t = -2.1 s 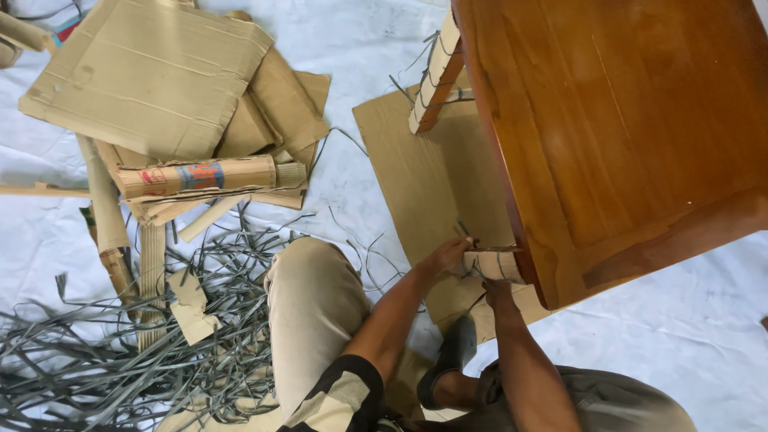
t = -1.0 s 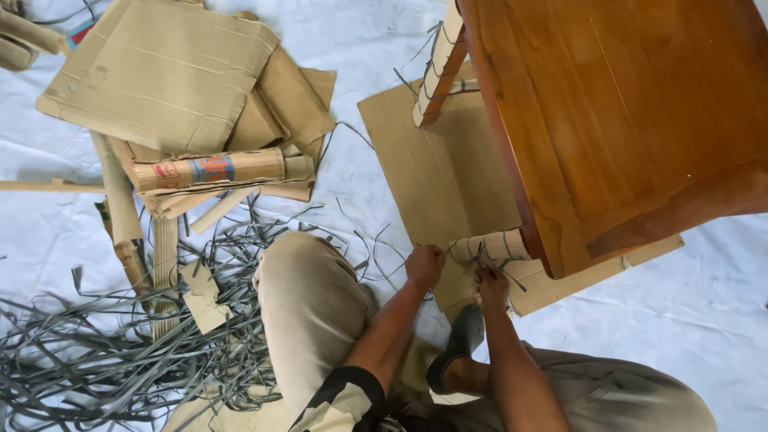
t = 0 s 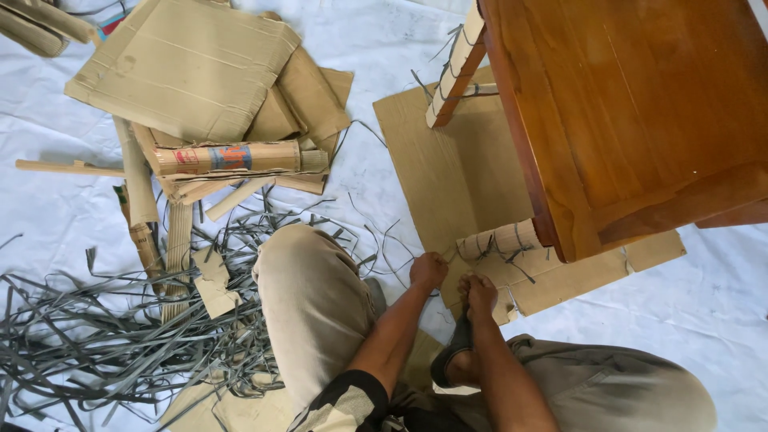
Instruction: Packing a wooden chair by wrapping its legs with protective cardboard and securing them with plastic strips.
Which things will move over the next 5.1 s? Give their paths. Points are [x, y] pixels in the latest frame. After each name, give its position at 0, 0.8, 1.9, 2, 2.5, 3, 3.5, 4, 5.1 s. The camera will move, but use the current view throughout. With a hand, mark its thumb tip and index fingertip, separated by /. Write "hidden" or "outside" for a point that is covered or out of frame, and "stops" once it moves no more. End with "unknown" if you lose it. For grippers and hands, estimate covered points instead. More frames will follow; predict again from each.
left hand: [442, 264]/[443, 265] [454, 276]/[450, 274] [452, 280]/[448, 278] [451, 280]/[446, 278] [450, 279]/[446, 279] [446, 281]/[448, 280] [445, 281]/[445, 279] [445, 280]/[446, 278] [456, 265]/[456, 272]
right hand: [470, 274]/[471, 274] [456, 275]/[456, 275] [454, 271]/[457, 280] [454, 270]/[458, 280] [451, 265]/[459, 264] [456, 270]/[456, 265] [455, 272]/[456, 266] [459, 278]/[454, 269] [459, 276]/[459, 274]

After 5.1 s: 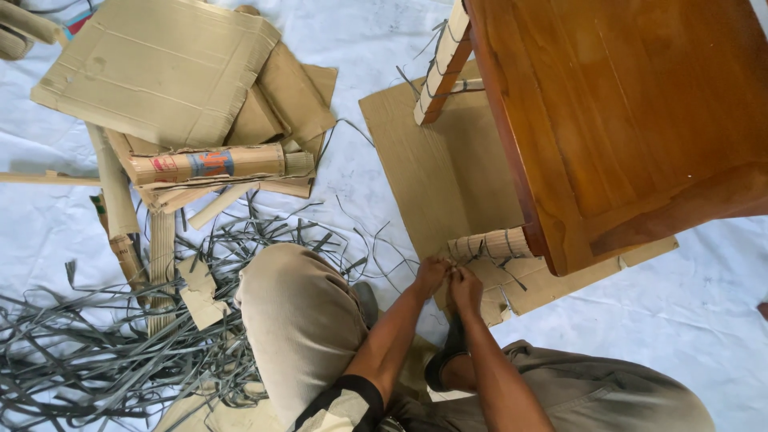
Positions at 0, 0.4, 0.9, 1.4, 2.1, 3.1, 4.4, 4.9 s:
left hand: [451, 260]/[452, 266] [451, 272]/[452, 267] [447, 271]/[446, 262] [447, 263]/[444, 264] [439, 242]/[439, 243] [458, 279]/[459, 276] [454, 281]/[455, 272] [458, 267]/[456, 269]
right hand: [454, 270]/[455, 268] [454, 269]/[456, 266] [455, 273]/[453, 268] [464, 272]/[464, 266] [484, 267]/[482, 265] [457, 283]/[455, 283] [462, 270]/[464, 269] [461, 272]/[459, 266]

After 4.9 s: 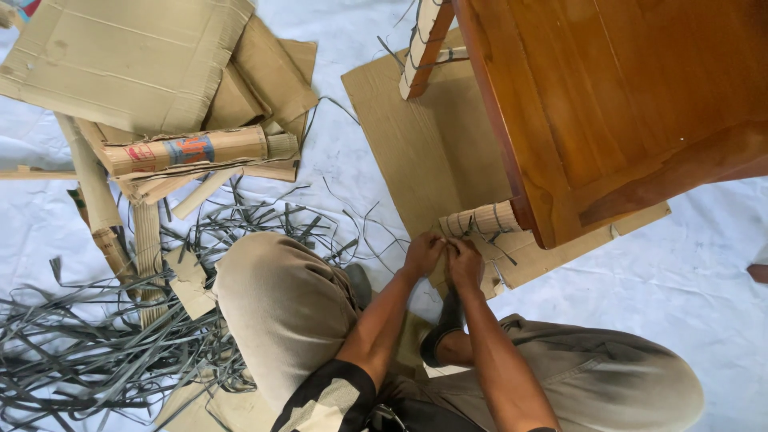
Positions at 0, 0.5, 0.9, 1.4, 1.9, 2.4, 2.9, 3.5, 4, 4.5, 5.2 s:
dark plastic tying strip: [446, 234] [447, 236] [447, 237] [447, 237] [448, 235] [449, 234] [447, 235] [446, 237] [447, 238] [449, 237] [468, 247]
left hand: [446, 240]/[444, 242] [448, 240]/[447, 240] [446, 242]/[443, 242] [446, 241]/[446, 244] [446, 241]/[445, 247] [446, 245]/[447, 242] [442, 246]/[446, 241] [440, 241]/[442, 241] [442, 243]/[439, 242] [439, 242]/[438, 241] [463, 118]/[466, 115]
right hand: [449, 245]/[447, 239] [452, 248]/[451, 244] [449, 247]/[452, 247] [452, 244]/[457, 247] [448, 249]/[447, 246] [449, 250]/[449, 246] [452, 249]/[451, 247] [455, 245]/[459, 247] [455, 242]/[455, 249] [465, 243]/[465, 248] [637, 227]/[650, 215]

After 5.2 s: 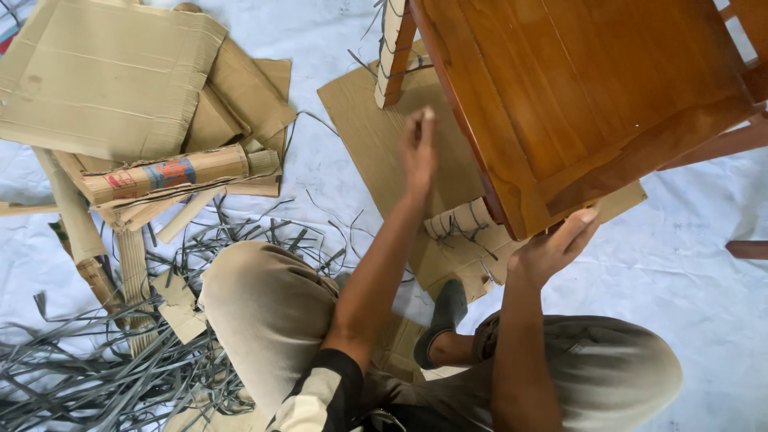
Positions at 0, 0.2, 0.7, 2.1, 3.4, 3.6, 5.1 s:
wooden chair: [574, 86] [571, 89] [571, 94] [540, 88] [500, 71] [488, 88] [488, 88]
rolled cardboard with red and blue print: [167, 174] [167, 174] [167, 174] [167, 174] [167, 174] [167, 174] [111, 191]
left hand: [429, 114]/[433, 112] [435, 70]/[428, 73] [447, 27]/[442, 43] [420, 59]/[428, 64] [378, 174]/[375, 171] [340, 182]/[341, 177] [113, 221]/[119, 212]
right hand: [593, 200]/[606, 189] [567, 206]/[585, 185] [571, 209]/[581, 191] [583, 199]/[598, 164] [454, 147]/[464, 123] [334, 171]/[331, 154] [186, 176]/[187, 168]

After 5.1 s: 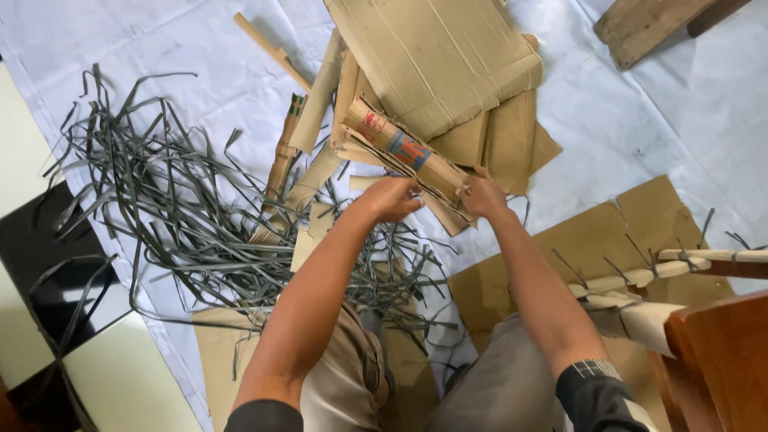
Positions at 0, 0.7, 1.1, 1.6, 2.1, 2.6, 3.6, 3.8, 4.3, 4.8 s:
large creased cardboard sheet: [434, 48] [434, 48] [434, 48] [434, 92] [461, 120] [453, 125] [409, 184] [430, 187] [572, 229] outside
rolled cardboard with red and blue print: [408, 150] [360, 202] [353, 204] [377, 275] stops
left hand: [418, 205]/[419, 194] [420, 194]/[423, 187] [424, 191]/[425, 183] [420, 194]/[414, 185] [410, 159]/[391, 171] [403, 171]/[376, 174] [335, 181]/[320, 183] [329, 208]/[324, 202] [434, 267]/[433, 247] outside/[680, 413]
right hand: [460, 192]/[462, 182] [422, 179]/[420, 188] [422, 127]/[421, 134] [449, 162]/[447, 172] [465, 219]/[470, 208] [459, 225]/[460, 210] [485, 313]/[509, 290] [509, 347]/[541, 318] outside outside

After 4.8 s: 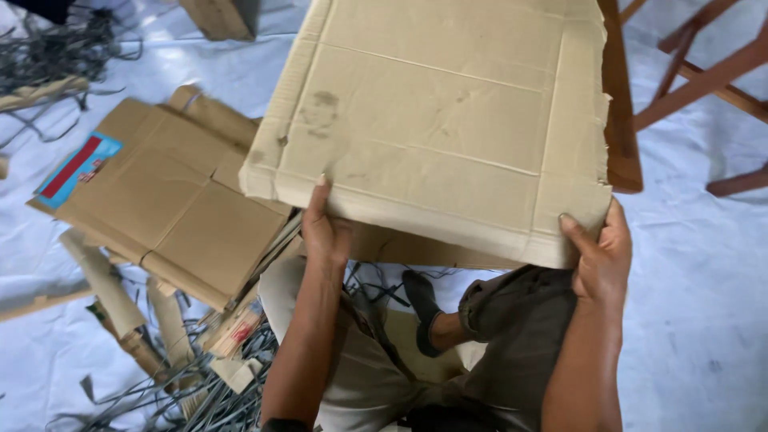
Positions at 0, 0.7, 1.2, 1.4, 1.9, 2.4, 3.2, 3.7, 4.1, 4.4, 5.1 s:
large creased cardboard sheet: [438, 108] [496, 80] [474, 87] [475, 93] [474, 96] [469, 98] [472, 79] [476, 78] [472, 80] [469, 80] [479, 100]
left hand: [321, 185]/[331, 176] [426, 191]/[428, 189] [370, 62]/[343, 55] [364, 44]/[340, 56] [358, 38]/[345, 62] [360, 46]/[341, 22] [425, 167]/[450, 140] [433, 183]/[444, 137] [433, 174]/[440, 141] [433, 179]/[438, 141] [328, 212]/[331, 204]
right hand: [566, 225]/[588, 187] [626, 143]/[655, 117] [592, 94]/[628, 82] [598, 90]/[625, 86] [604, 90]/[617, 99] [605, 91]/[621, 97] [477, 195]/[474, 143] [478, 187]/[475, 143] [482, 179]/[472, 145] [479, 184]/[472, 140] [371, 241]/[363, 230]

